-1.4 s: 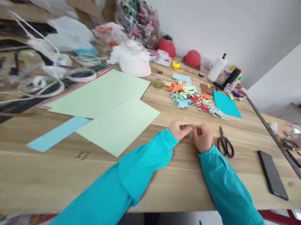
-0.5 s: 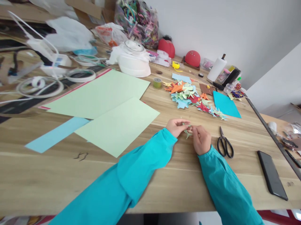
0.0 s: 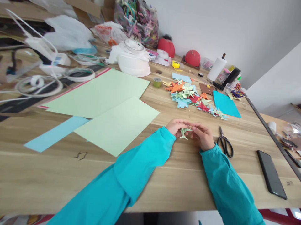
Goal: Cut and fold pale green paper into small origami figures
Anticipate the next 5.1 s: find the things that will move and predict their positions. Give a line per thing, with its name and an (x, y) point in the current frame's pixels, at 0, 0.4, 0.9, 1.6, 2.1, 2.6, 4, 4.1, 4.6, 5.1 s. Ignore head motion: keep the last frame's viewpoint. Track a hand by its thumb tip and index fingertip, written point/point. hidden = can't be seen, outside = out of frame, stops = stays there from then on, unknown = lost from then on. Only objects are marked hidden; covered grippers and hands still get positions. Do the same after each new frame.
small pale green origami figure: (184, 132) (182, 131) (184, 126) (186, 123) (187, 123) (187, 124) (185, 122) (185, 122) (185, 123) (182, 120)
left hand: (189, 128)/(192, 125) (189, 125)/(191, 125) (187, 112)/(189, 116) (192, 131)/(190, 118) (194, 128)/(191, 122) (196, 131)/(191, 125) (193, 127)/(188, 122) (193, 128)/(188, 122) (195, 131)/(188, 123) (192, 123)/(185, 119)

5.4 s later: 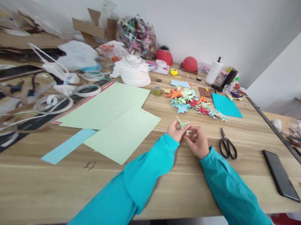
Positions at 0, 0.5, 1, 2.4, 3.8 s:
small pale green origami figure: (182, 125) (188, 126) (193, 124) stops
left hand: (191, 126)/(185, 124) (196, 130)/(189, 125) (192, 130)/(189, 125) (193, 136)/(184, 130) (194, 134)/(189, 132)
right hand: (185, 137)/(189, 130) (191, 133)/(191, 131) (196, 129)/(197, 128) (196, 131)/(194, 129) (197, 128)/(196, 128)

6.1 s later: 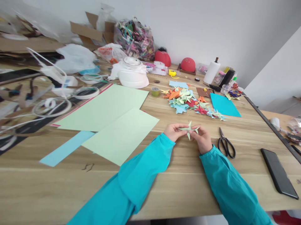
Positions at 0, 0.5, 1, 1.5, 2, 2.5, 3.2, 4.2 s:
right hand: (189, 132)/(192, 130) (189, 133)/(191, 129) (189, 133)/(191, 131) (188, 134)/(190, 130) (191, 131)/(193, 129) (196, 130)/(198, 129) stops

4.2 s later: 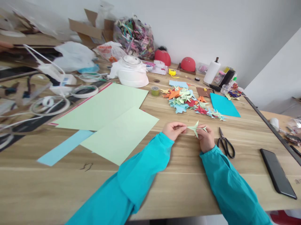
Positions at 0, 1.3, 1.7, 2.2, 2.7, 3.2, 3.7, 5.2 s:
small pale green origami figure: (194, 128) (189, 131) (190, 132) (190, 131) (186, 127) (186, 127) (187, 127) (188, 130)
left hand: (189, 128)/(187, 127) (191, 134)/(188, 130) (191, 133)/(189, 132) (190, 133)/(189, 131) (186, 127)/(184, 126) (185, 127)/(184, 126) (185, 128)/(185, 127) (188, 132)/(186, 130)
right hand: (196, 130)/(199, 129) (189, 134)/(190, 132) (188, 133)/(189, 129) (188, 133)/(189, 129) (196, 126)/(193, 128) (196, 126)/(196, 134) (194, 127)/(195, 136) (188, 132)/(189, 133)

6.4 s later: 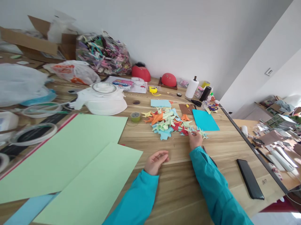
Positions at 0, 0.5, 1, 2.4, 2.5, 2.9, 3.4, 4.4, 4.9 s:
small pale green paper sheet: (94, 186) (94, 186) (94, 186) (92, 158) (91, 159) (144, 166) (170, 221) (170, 189) (167, 181)
left hand: (168, 155)/(167, 153) (168, 154)/(167, 152) (150, 168)/(153, 161) (93, 138)/(70, 141) (84, 140)/(73, 144) (128, 151)/(126, 159) (161, 185)/(158, 192) (163, 177)/(160, 187) (159, 172)/(160, 171)
right hand: (190, 132)/(191, 133) (190, 158)/(190, 159) (189, 156)/(187, 158) (188, 157)/(186, 158) (187, 156)/(186, 157) (188, 157)/(187, 158) (187, 160)/(187, 161) (186, 162)/(185, 162) (184, 165)/(182, 163)

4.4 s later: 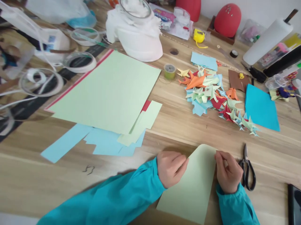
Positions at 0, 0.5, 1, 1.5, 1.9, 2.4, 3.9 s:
small pale green paper sheet: (193, 184) (192, 172) (195, 157) (196, 157) (201, 158) (209, 162) (200, 150)
left hand: (187, 160)/(181, 169) (184, 153)/(185, 152) (191, 197)/(195, 176) (189, 186)/(192, 175) (188, 178)/(197, 168) (180, 177)/(185, 160) (199, 179)/(206, 175)
right hand: (218, 156)/(216, 155) (214, 158)/(212, 155) (211, 157)/(209, 150) (209, 157)/(207, 152) (203, 198)/(202, 164) (215, 168)/(210, 166) (216, 156)/(215, 153)

